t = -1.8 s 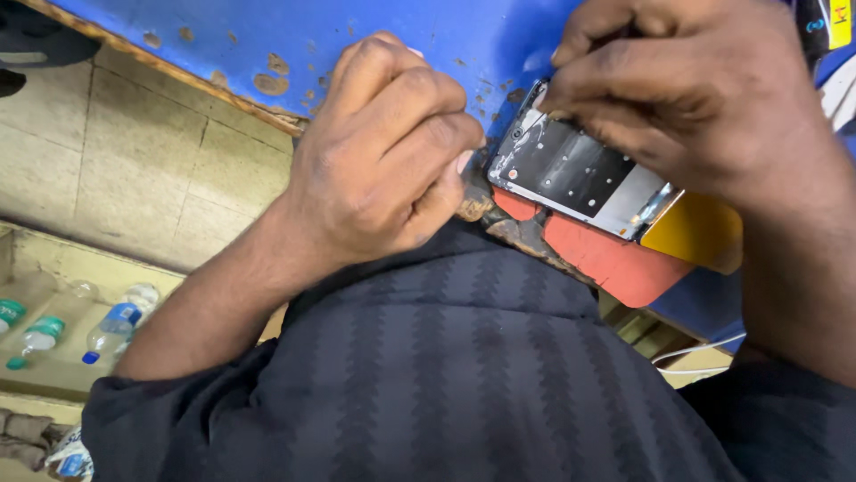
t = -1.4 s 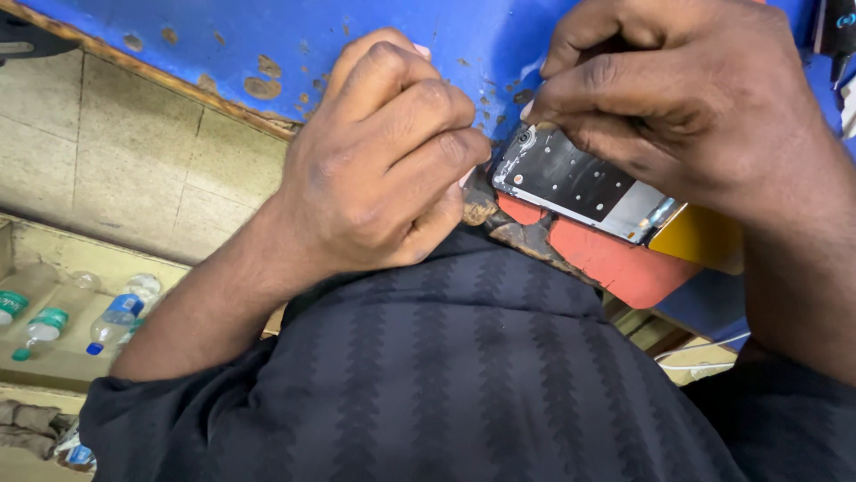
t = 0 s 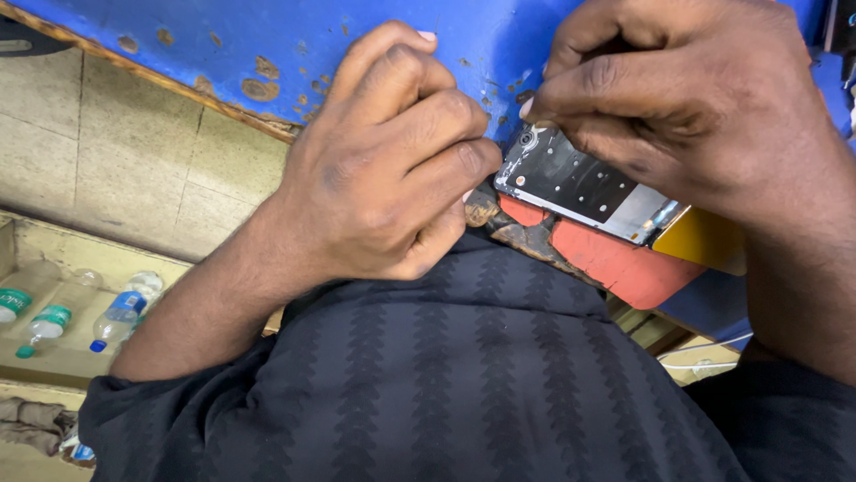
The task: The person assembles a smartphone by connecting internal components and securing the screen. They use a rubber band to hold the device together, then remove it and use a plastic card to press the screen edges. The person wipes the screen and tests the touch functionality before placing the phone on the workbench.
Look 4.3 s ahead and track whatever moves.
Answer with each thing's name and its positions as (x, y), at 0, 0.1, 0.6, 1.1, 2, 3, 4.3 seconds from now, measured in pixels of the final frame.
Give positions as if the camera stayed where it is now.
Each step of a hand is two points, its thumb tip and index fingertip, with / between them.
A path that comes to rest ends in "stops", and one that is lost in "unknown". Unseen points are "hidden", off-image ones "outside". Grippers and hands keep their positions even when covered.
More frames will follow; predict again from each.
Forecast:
left hand: (456, 187)/(479, 157) (454, 187)/(477, 157) (455, 202)/(500, 156) (452, 199)/(491, 153) (447, 200)/(488, 151) (446, 200)/(485, 154) (450, 143)/(465, 136)
right hand: (554, 132)/(539, 102) (559, 132)/(539, 102) (547, 134)/(532, 96) (666, 62)/(646, 41) (552, 159)/(524, 119) (538, 166)/(516, 124) unknown

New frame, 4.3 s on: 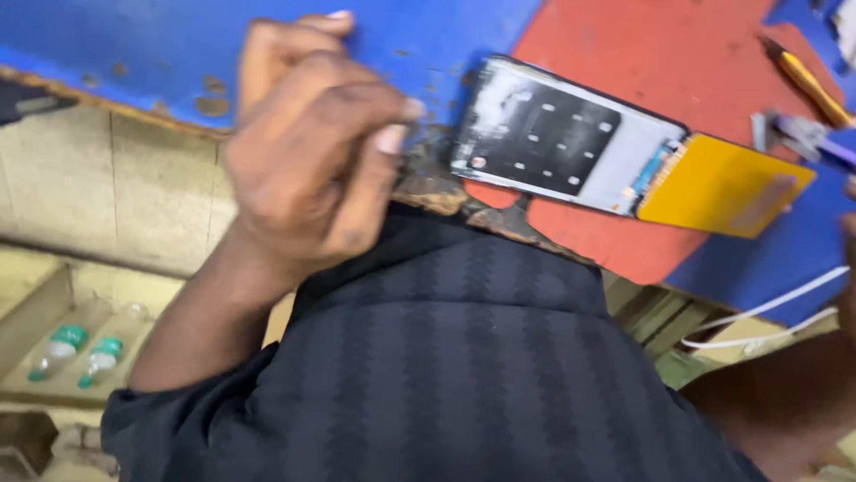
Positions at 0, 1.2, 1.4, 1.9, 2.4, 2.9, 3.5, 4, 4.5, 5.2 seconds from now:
smartphone: (564, 139) (564, 139) (564, 139) (561, 163) (539, 141) (531, 137) (541, 145) (555, 149) (552, 151) (658, 95)
phone screen panel with yellow backing: (724, 187) (752, 213) (818, 244) (638, 204) (597, 163) (585, 156) (567, 159) (564, 161) (557, 165) (679, 127)
left hand: (391, 120)/(400, 110) (697, 211)/(810, 179) (689, 221)/(849, 189) (628, 281)/(739, 100) (582, 235)/(676, 76) (522, 211)/(621, 80) (514, 212)/(625, 71) (511, 195)/(552, 38) (493, 165)/(521, 39) (682, 100)/outside

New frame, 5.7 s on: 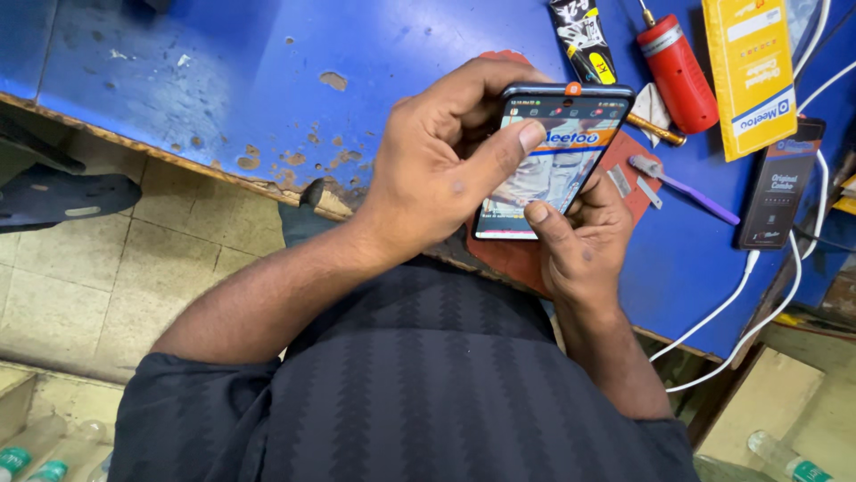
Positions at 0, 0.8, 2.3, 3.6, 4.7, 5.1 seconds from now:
smartphone: (551, 163) (567, 142) (551, 94) (623, 156) (531, 46) (325, 9)
phone screen panel with yellow backing: (551, 163) (567, 142) (551, 94) (620, 163) (531, 46) (325, 9)
small white wiping cloth: (650, 110) (678, 108) (573, 142) (661, 158) (563, 149) (540, 146)
left hand: (534, 136)/(543, 95) (580, 149)/(606, 85) (578, 112)/(580, 31) (621, 196)/(656, 149) (554, 37)/(528, 1) outside
right hand: (535, 204)/(552, 169) (690, 102)/(699, 93) (604, 111)/(616, 113) (719, 129)/(735, 104) (592, 129)/(595, 125) (553, 128)/(545, 110)

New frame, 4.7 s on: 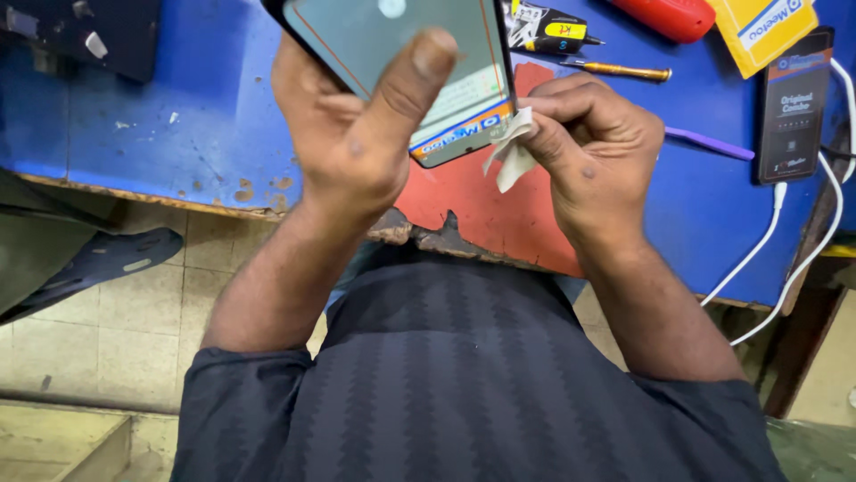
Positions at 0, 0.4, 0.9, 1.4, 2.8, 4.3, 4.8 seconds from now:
smartphone: (421, 67) (256, 78) (187, 168) (243, 163) (423, 49) (516, 146) (446, 124)
phone screen panel with yellow backing: (421, 67) (256, 78) (187, 168) (243, 163) (423, 49) (516, 146) (446, 124)
small white wiping cloth: (514, 147) (503, 150) (460, 60) stops
yellow-green rubber band: hidden hidden hidden outside (541, 174) (553, 119) (505, 88)
left hand: (435, 56)/(409, 32) (258, 58)/(212, 21) (204, 149)/(203, 115) (256, 139)/(247, 84) outside (538, 154)/(562, 79) (343, 160)/(368, 81)
right hand: (522, 124)/(526, 119) (503, 131)/(489, 116) (411, 20)/(389, 16) outside (584, 208)/(582, 242) (572, 126)/(590, 91) (465, 108)/outside

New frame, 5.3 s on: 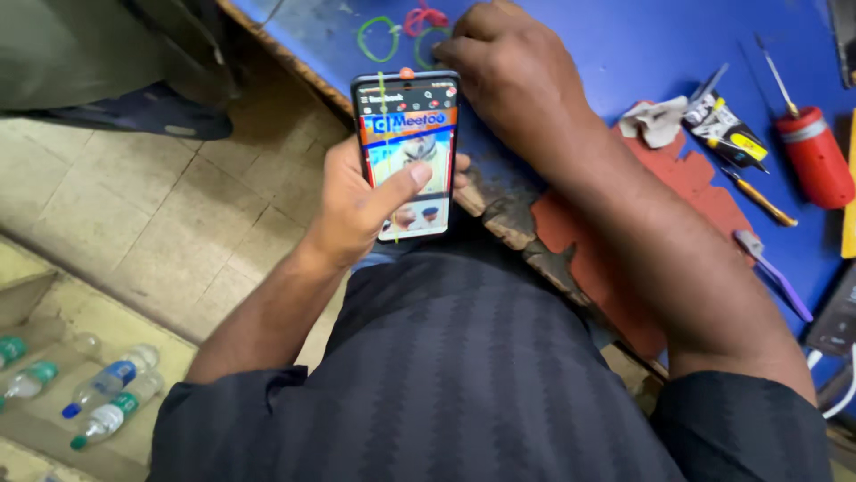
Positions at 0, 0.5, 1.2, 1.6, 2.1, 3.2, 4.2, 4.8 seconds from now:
smartphone: (408, 157) (541, 179) (641, 230) (692, 234) hidden (707, 241) (341, 191) (602, 174)
phone screen panel with yellow backing: (408, 157) (541, 179) (641, 230) (692, 234) hidden (704, 245) (341, 191) (602, 174)
yellow-green rubber band: (384, 120) (536, 142) (643, 188) (700, 185) hidden (747, 234) (313, 166) (608, 146)
green rubber band: (431, 48) (670, 205) (770, 261) (740, 245) (710, 274) (746, 274) (362, 183) (650, 164)
green rubber band: hidden (340, 16) (340, 16) (340, 16) (340, 16) (340, 16) (535, 102) (706, 177)
left hand: (421, 168)/(439, 130) (551, 193)/(569, 128) (649, 247)/(672, 206) (715, 246)/(727, 192) unknown
right hand: (455, 67)/(447, 52) (665, 175)/(649, 190) (819, 280)/(780, 288) (688, 293)/(726, 187) (753, 386)/(710, 389) (757, 267)/(755, 231) (400, 61)/(395, 55) (750, 178)/(732, 146)

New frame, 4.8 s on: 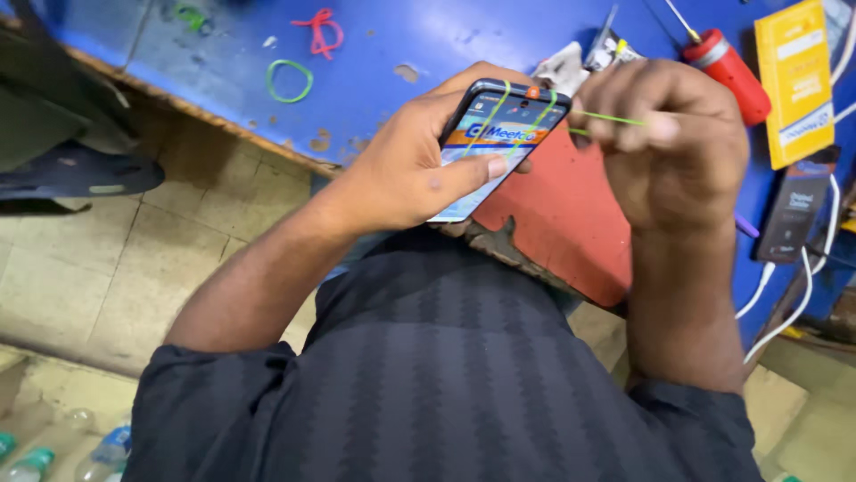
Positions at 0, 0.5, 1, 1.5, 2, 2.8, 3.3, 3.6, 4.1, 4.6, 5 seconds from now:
smartphone: (492, 147) (557, 170) (589, 178) (528, 163) (577, 170) (569, 169) (529, 181) (502, 131) (335, 207) (228, 189) (386, 144)
phone screen panel with yellow backing: (492, 147) (503, 152) (515, 157) (528, 163) hidden hidden (529, 181) (502, 131) (335, 207) (228, 189) (386, 144)
yellow-green rubber band: (491, 115) (542, 142) (598, 171) (531, 113) hidden hidden (518, 160) (478, 113) (322, 155) (199, 187) (358, 123)
green rubber band: (535, 127) (590, 163) (653, 176) (591, 134) (628, 164) (587, 176) (559, 184) (537, 117) (372, 146) (243, 168) (414, 115)
green rubber band: (609, 120) (539, 169) (695, 145) (617, 171) (577, 166) (563, 168) (567, 130) (507, 63) (323, 261) (263, 248) (384, 215)
left hand: (503, 167)/(533, 107) (544, 191)/(551, 167) (583, 204)/(620, 174) (566, 170)/(585, 147) (561, 195)/(593, 162) (553, 191)/(574, 150) (523, 92)/(593, 92) (411, 37)/(542, 56) (328, 220)/(362, 162) (239, 172)/(252, 133) (396, 147)/(407, 102)
right hand: (636, 121)/(616, 87) (576, 196)/(601, 148) (688, 202)/(675, 140) (753, 186)/(720, 229) (618, 200)/(637, 119) (623, 168)/(676, 143) (614, 159)/(619, 148) (558, 173)/(580, 114) (355, 179)/(327, 136) unknown

